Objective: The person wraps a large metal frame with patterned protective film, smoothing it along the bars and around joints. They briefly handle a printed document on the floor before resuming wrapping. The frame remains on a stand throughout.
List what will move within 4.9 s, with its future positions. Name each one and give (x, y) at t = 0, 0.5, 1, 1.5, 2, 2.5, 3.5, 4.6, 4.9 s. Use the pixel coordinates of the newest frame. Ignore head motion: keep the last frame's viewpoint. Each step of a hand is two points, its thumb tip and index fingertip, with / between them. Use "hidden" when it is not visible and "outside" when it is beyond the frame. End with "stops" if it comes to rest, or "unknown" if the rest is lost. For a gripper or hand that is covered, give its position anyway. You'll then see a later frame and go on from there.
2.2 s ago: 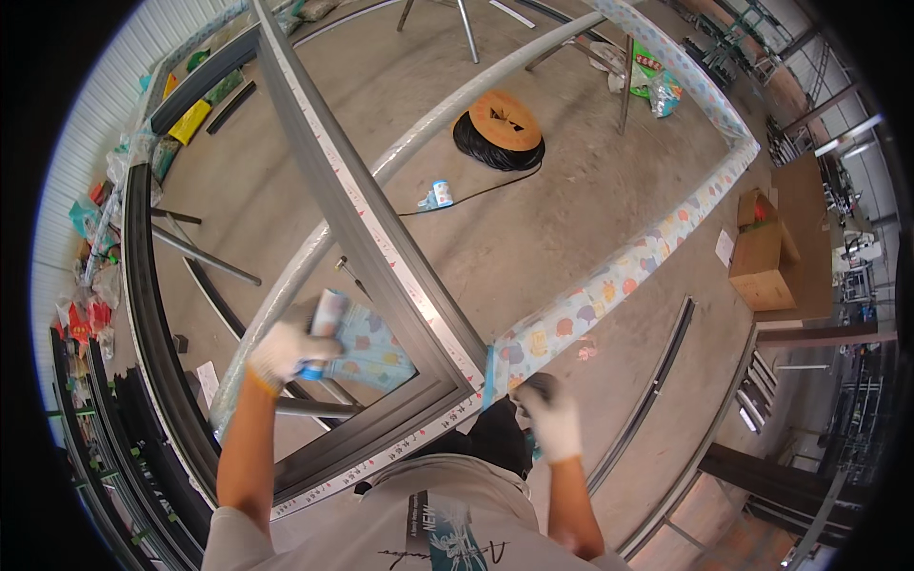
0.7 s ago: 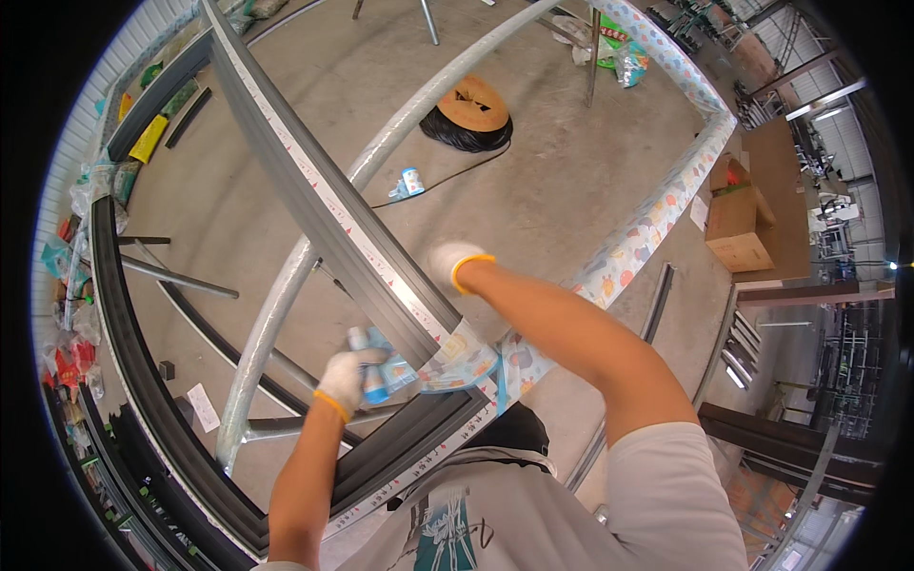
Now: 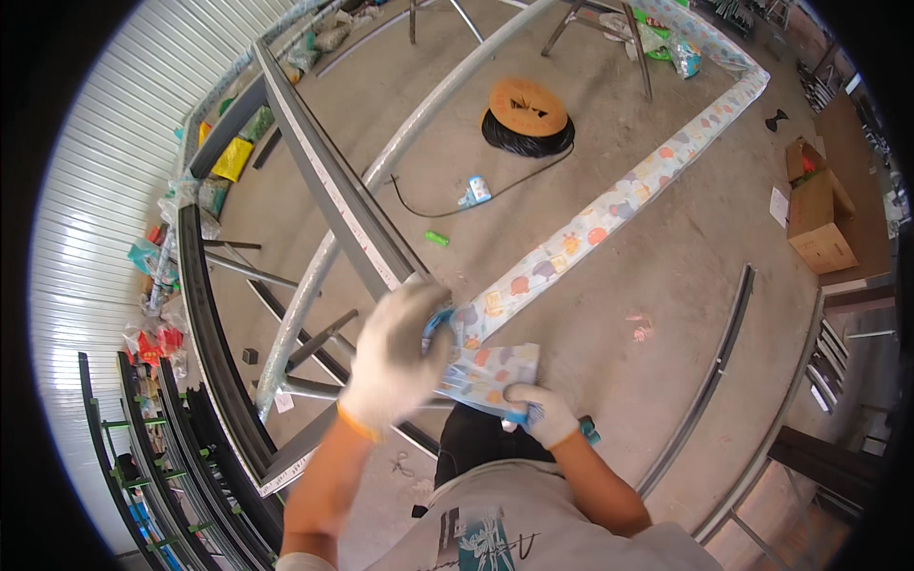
roll of patterned protective film: (521, 388) (508, 379) (493, 369) (481, 415) (423, 334) (511, 396) hidden (456, 266) (429, 262)
left hand: (435, 330)/(442, 295) (460, 284)/(470, 260) (419, 369)/(437, 350) (396, 337)/(395, 320) (425, 346)/(434, 332) (433, 450)/(460, 425) (332, 309)/(331, 288) (458, 289)/(456, 280) (427, 278)/(424, 264)
right hand: (513, 392)/(508, 368) (471, 275)/(464, 260) (461, 391)/(477, 350) (451, 425)/(465, 393) (442, 349)/(447, 337) (466, 413)/(478, 389) (519, 399)/(520, 394) (596, 452)/(598, 450) (617, 403)/(620, 402)

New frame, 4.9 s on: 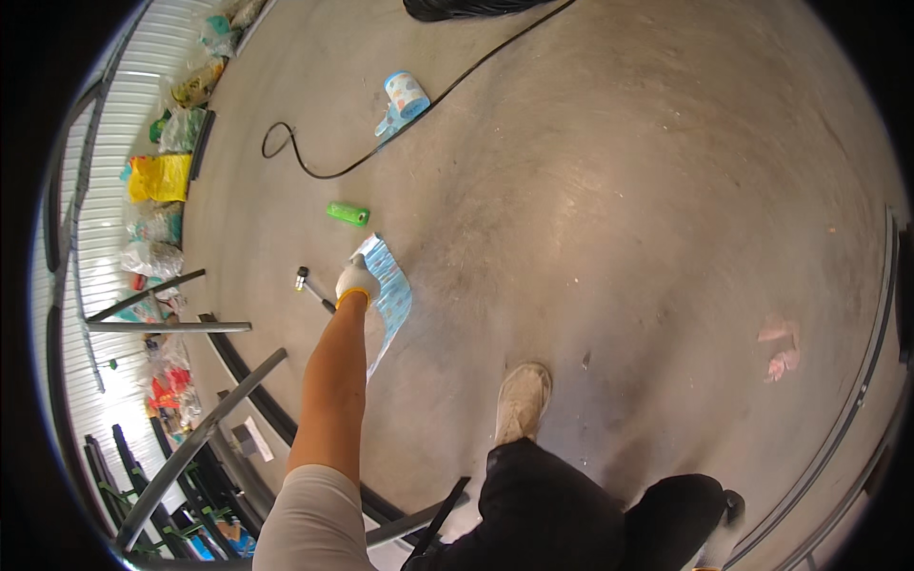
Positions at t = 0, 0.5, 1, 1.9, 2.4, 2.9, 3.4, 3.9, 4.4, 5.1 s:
roll of patterned protective film: (364, 253) (386, 270) (410, 356) hidden hidden hidden hidden outside (121, 523) hidden
left hand: (365, 284)/(359, 257) (386, 270)/(379, 266) (403, 385)/(385, 357) unknown
right hand: (721, 502)/(726, 495) (740, 507)/(741, 501) outside unknown

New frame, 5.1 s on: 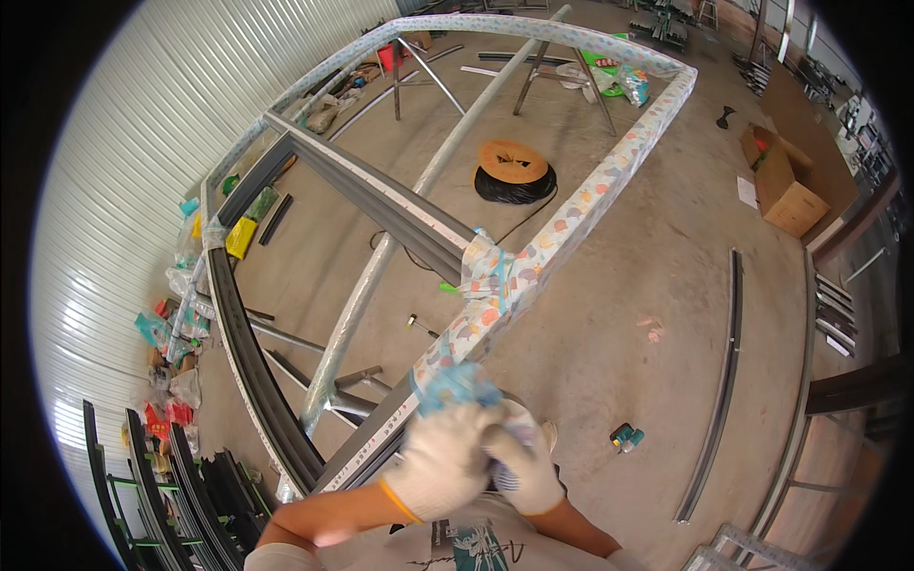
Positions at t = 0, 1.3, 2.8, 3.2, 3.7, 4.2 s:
roll of patterned protective film: (488, 414) (400, 416) (491, 451) (443, 440) (378, 421) hidden
left hand: (496, 446)/(497, 417) (407, 441)/(401, 390) (464, 483)/(476, 437) (414, 362)/(411, 358) (390, 445)/(392, 407) (406, 398)/(398, 394)
right hand: (481, 434)/(476, 410) (476, 458)/(483, 429) (481, 447)/(483, 422) (453, 394)/(447, 380) (434, 448)/(442, 423) (422, 407)/(421, 393)

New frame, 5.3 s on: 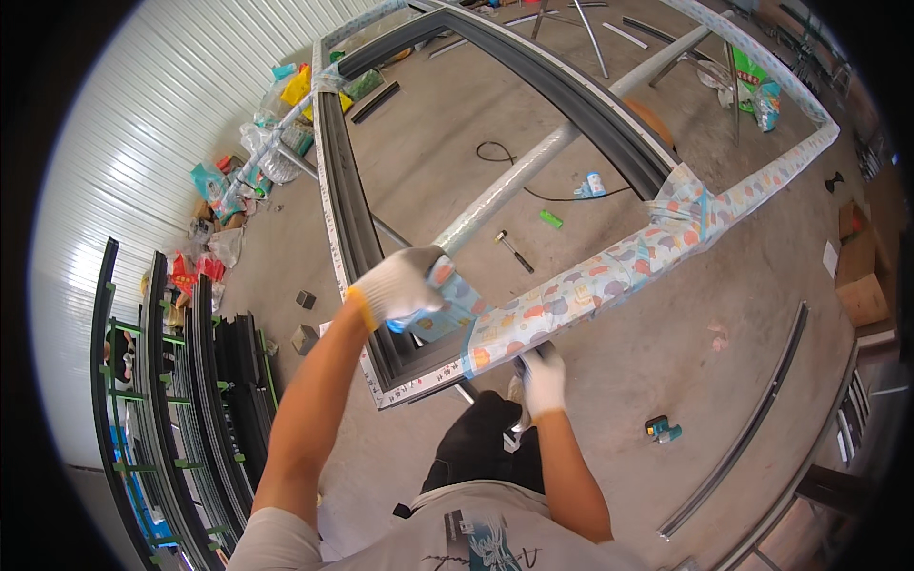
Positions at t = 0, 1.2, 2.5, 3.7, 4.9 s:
roll of patterned protective film: (423, 293) (478, 288) hidden (460, 229) hidden
left hand: (444, 310)/(445, 279) (465, 309)/(461, 296) (454, 321)/(467, 306) (450, 247)/(474, 243) (492, 341)/(504, 344)
right hand: (519, 351)/(518, 344) (521, 337)/(523, 323) (464, 333)/(474, 321) (469, 331)/(489, 322) (482, 367)/(492, 371)

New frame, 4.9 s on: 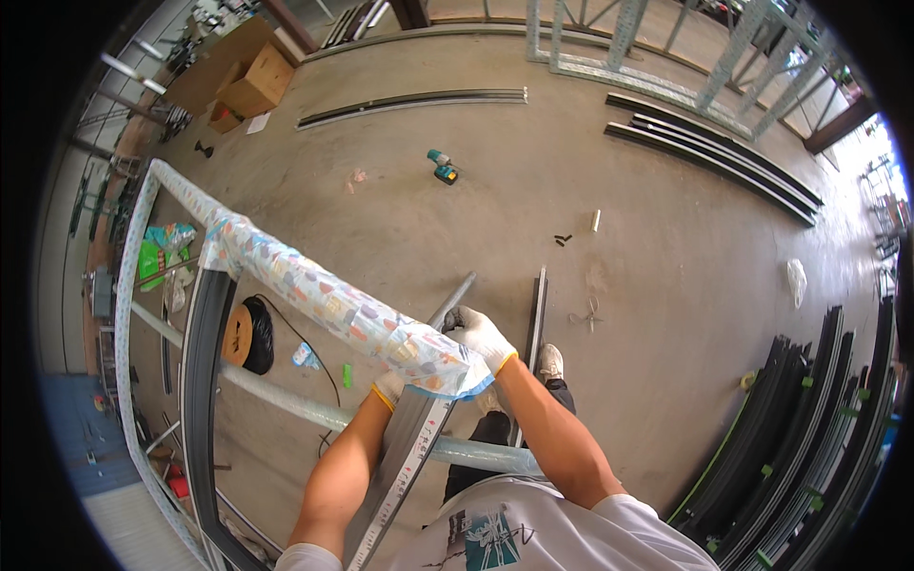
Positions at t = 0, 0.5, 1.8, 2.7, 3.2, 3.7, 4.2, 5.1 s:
roll of patterned protective film: hidden hidden (470, 378) (349, 399) (513, 424) (391, 391) (498, 473) (471, 469)
left hand: (428, 345)/(430, 335) (399, 333)/(425, 329) (397, 374)/(402, 362) (365, 424)/(364, 400) (397, 398)/(392, 389) (403, 385)/(398, 370) (471, 496)/(460, 480) (423, 445)/(432, 438)
right hand: (442, 334)/(444, 324) (456, 312)/(466, 304) (454, 358)/(447, 359) (475, 417)/(477, 390) (496, 419)/(489, 401) (445, 376)/(443, 352) (469, 464)/(464, 441) (461, 463)/(457, 454)

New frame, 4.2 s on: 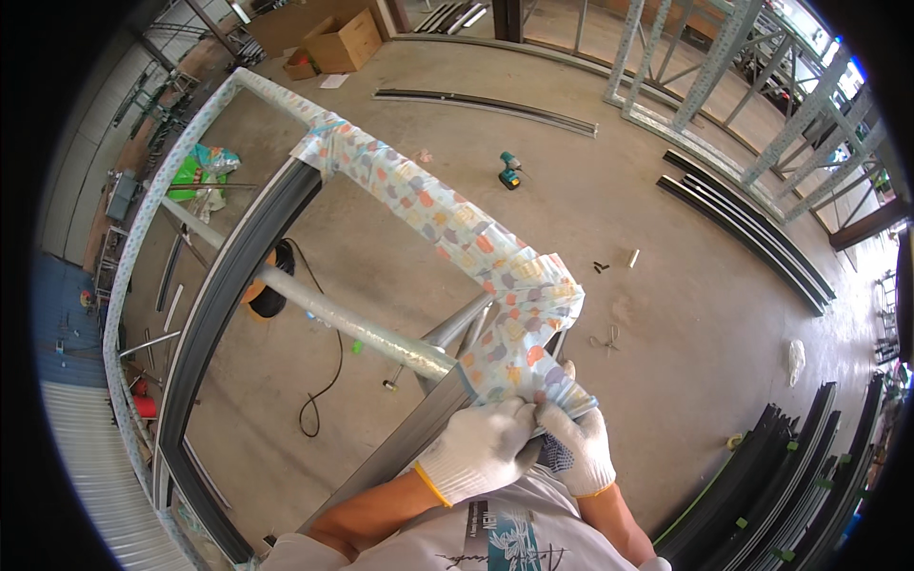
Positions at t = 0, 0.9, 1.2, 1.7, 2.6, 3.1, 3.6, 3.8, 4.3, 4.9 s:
roll of patterned protective film: (568, 417) (503, 437) (465, 420) (399, 387) (471, 420) (461, 423) hidden hidden hidden hidden
left hand: (533, 441)/(528, 421) (456, 406)/(463, 402) (475, 403)/(483, 397) (413, 382)/(419, 368) (463, 433)/(471, 404) (419, 371)/(415, 372) (426, 399)/(431, 392) (389, 371)/(393, 369) (378, 422)/(372, 410) (676, 417)/(670, 408)
right hand: (544, 402)/(538, 382) (497, 427)/(491, 420) (450, 410)/(449, 420) (437, 447)/(414, 423) (498, 440)/(500, 414) (457, 398)/(449, 391) (488, 388)/(476, 375) (498, 429)/(506, 426) (564, 458)/(566, 454) (682, 414)/(675, 412)

